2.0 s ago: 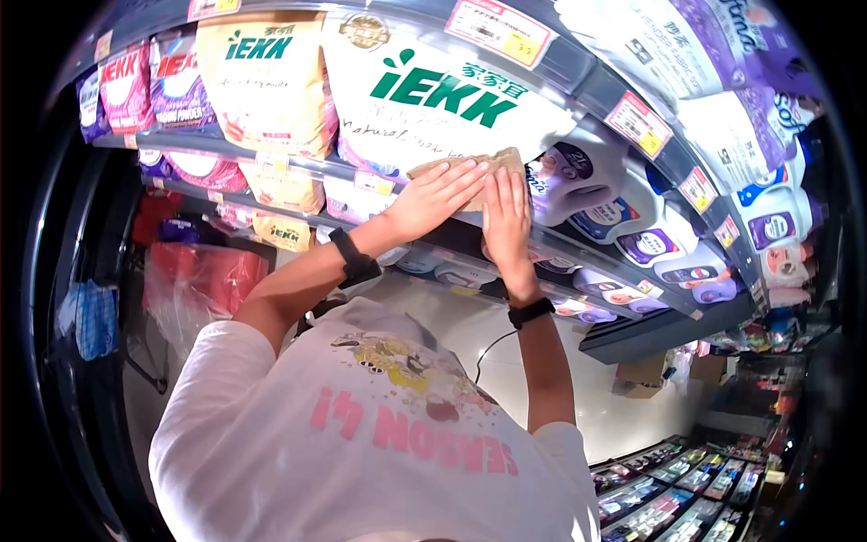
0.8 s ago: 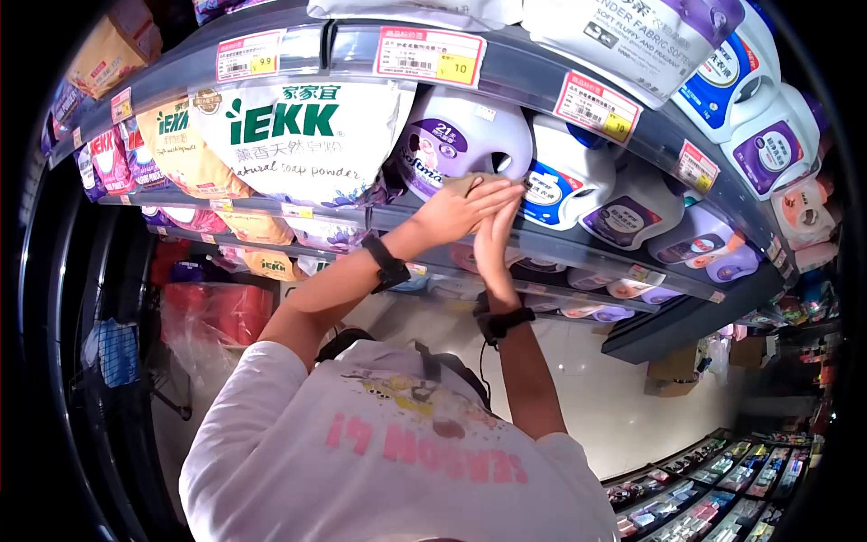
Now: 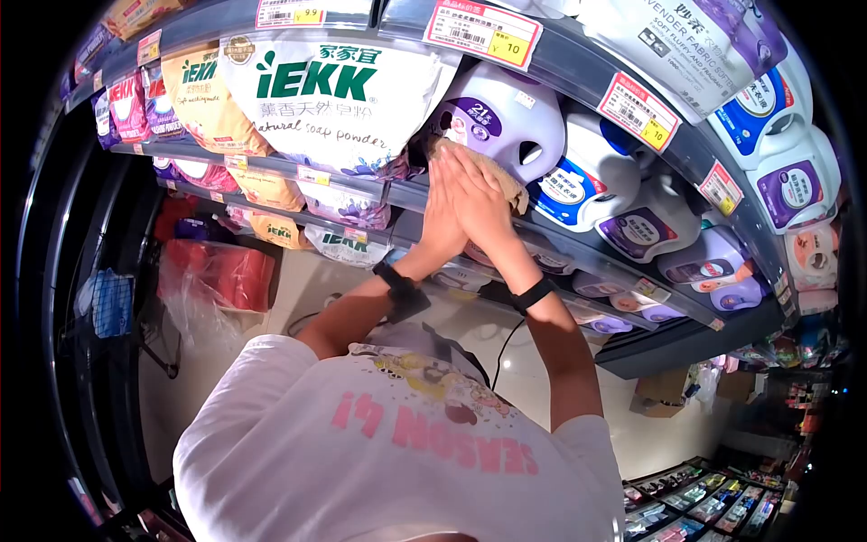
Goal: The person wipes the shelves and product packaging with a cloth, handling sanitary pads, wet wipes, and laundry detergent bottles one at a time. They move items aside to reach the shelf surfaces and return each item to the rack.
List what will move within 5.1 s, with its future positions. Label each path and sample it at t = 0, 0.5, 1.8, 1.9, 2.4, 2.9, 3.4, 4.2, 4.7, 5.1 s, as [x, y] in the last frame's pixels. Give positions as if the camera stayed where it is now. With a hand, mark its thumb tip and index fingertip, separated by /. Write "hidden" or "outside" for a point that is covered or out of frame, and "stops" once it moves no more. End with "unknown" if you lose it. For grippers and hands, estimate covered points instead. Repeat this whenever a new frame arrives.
brown cleaning cloth: [490, 173] [471, 173] [608, 188] [596, 203] [593, 178] [608, 194] [539, 206] [572, 228] [644, 231] [670, 219]
left hand: [477, 197]/[451, 155] [462, 190]/[444, 151] [617, 217]/[636, 198] [601, 228]/[624, 211] [584, 201]/[581, 167] [577, 201]/[557, 162] [551, 241]/[542, 212] [559, 242]/[561, 232] [632, 238]/[641, 222] [664, 235]/[674, 204]
right hand: [453, 182]/[442, 155] [437, 180]/[434, 157] [617, 209]/[629, 189] [601, 218]/[612, 199] [587, 203]/[589, 173] [562, 196]/[556, 163] [560, 230]/[548, 212] [572, 246]/[570, 224] [634, 250]/[644, 229] [654, 237]/[668, 221]

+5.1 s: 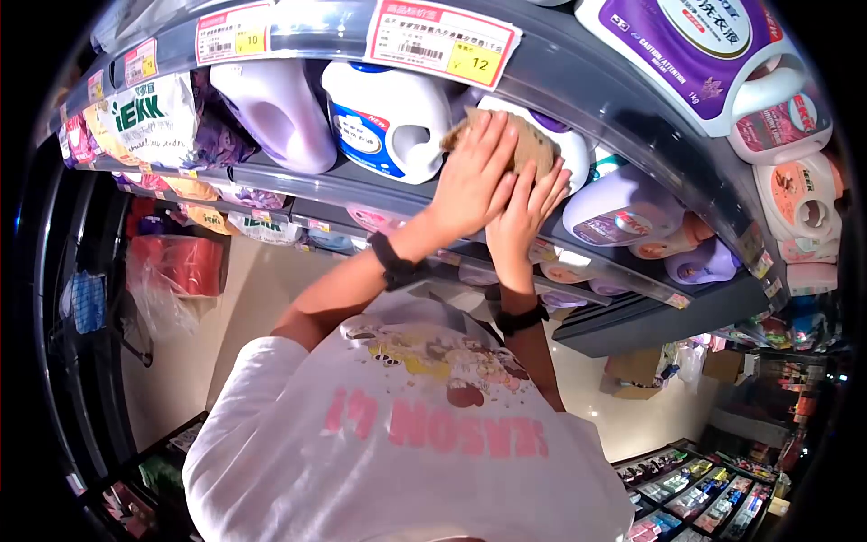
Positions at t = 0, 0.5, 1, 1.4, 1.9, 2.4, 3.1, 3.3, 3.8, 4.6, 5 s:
brown cleaning cloth: [522, 146] [535, 135] [559, 195] [589, 236] [533, 216] [558, 237] [565, 237] [564, 232] [540, 200] [518, 179] [501, 148]
white detergent bottle with purple label and cap: [542, 140] [542, 140] [517, 162] [534, 191] [508, 205] [522, 222] [522, 222] [525, 214] [526, 165] [527, 157] [527, 157]
left hand: [512, 171]/[514, 121] [587, 190]/[606, 154] [573, 152]/[558, 97] [548, 211]/[542, 151] [527, 215]/[521, 171] [530, 239]/[538, 183] [541, 244]/[537, 185] [536, 236]/[534, 173] [560, 188]/[549, 131] [520, 209]/[524, 148] [496, 201]/[518, 157]
right hand: [505, 177]/[526, 152] [574, 156]/[590, 140] [587, 198]/[593, 181] [602, 221]/[611, 196] [524, 194]/[542, 161] [586, 205]/[579, 187] [567, 185]/[562, 172] [582, 197]/[569, 181] [556, 193]/[576, 173] [509, 183]/[511, 161] [489, 180]/[489, 154]

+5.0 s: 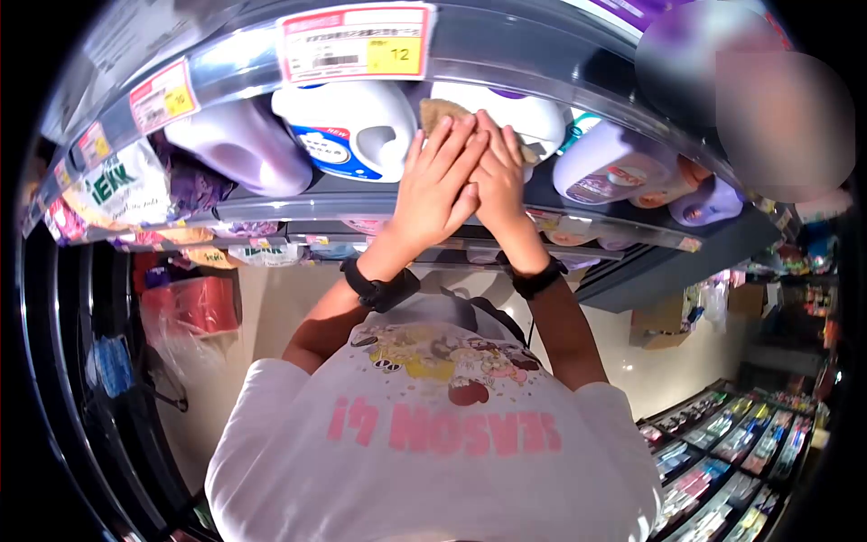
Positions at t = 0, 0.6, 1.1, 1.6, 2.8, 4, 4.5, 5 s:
brown cleaning cloth: [467, 129] [652, 185] [664, 207] [651, 212] [648, 178] [638, 184] [595, 195] [655, 236]
lavender iEKK detergent bottle: [612, 165] [665, 186] [669, 208] [646, 231] [629, 181] [611, 166] [621, 166] [616, 172]
left hand: [474, 184]/[486, 134] [643, 174]/[647, 128] [653, 220]/[662, 170] [637, 253]/[656, 224] [674, 154]/[658, 125] [654, 147]/[641, 124] [628, 157]/[614, 108] [657, 235]/[673, 215]
right hand: [463, 164]/[457, 137] [669, 177]/[681, 159] [678, 189]/[677, 172] [662, 207]/[657, 193] [662, 164]/[670, 150] [633, 182]/[642, 168] [617, 175]/[612, 163] [651, 225]/[658, 208]

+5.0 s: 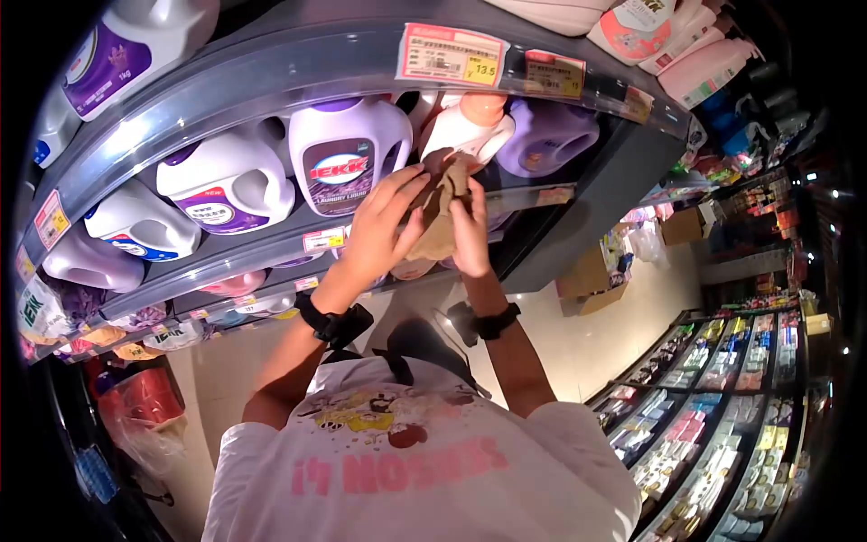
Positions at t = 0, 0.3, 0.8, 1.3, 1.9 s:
brown cleaning cloth: [442, 206] [513, 171] [473, 138] [487, 150] [496, 153]
pink detergent bottle with orange cap: [465, 133] [491, 130] [464, 169] [465, 153] [460, 162]
left hand: [420, 205]/[427, 173] [495, 135]/[478, 95] [473, 136]/[455, 103] [482, 153]/[453, 118] [479, 167]/[450, 132]
right hand: [451, 195]/[459, 171] [527, 162]/[531, 138] [470, 111]/[468, 94] [487, 117]/[471, 109] [491, 135]/[479, 122]

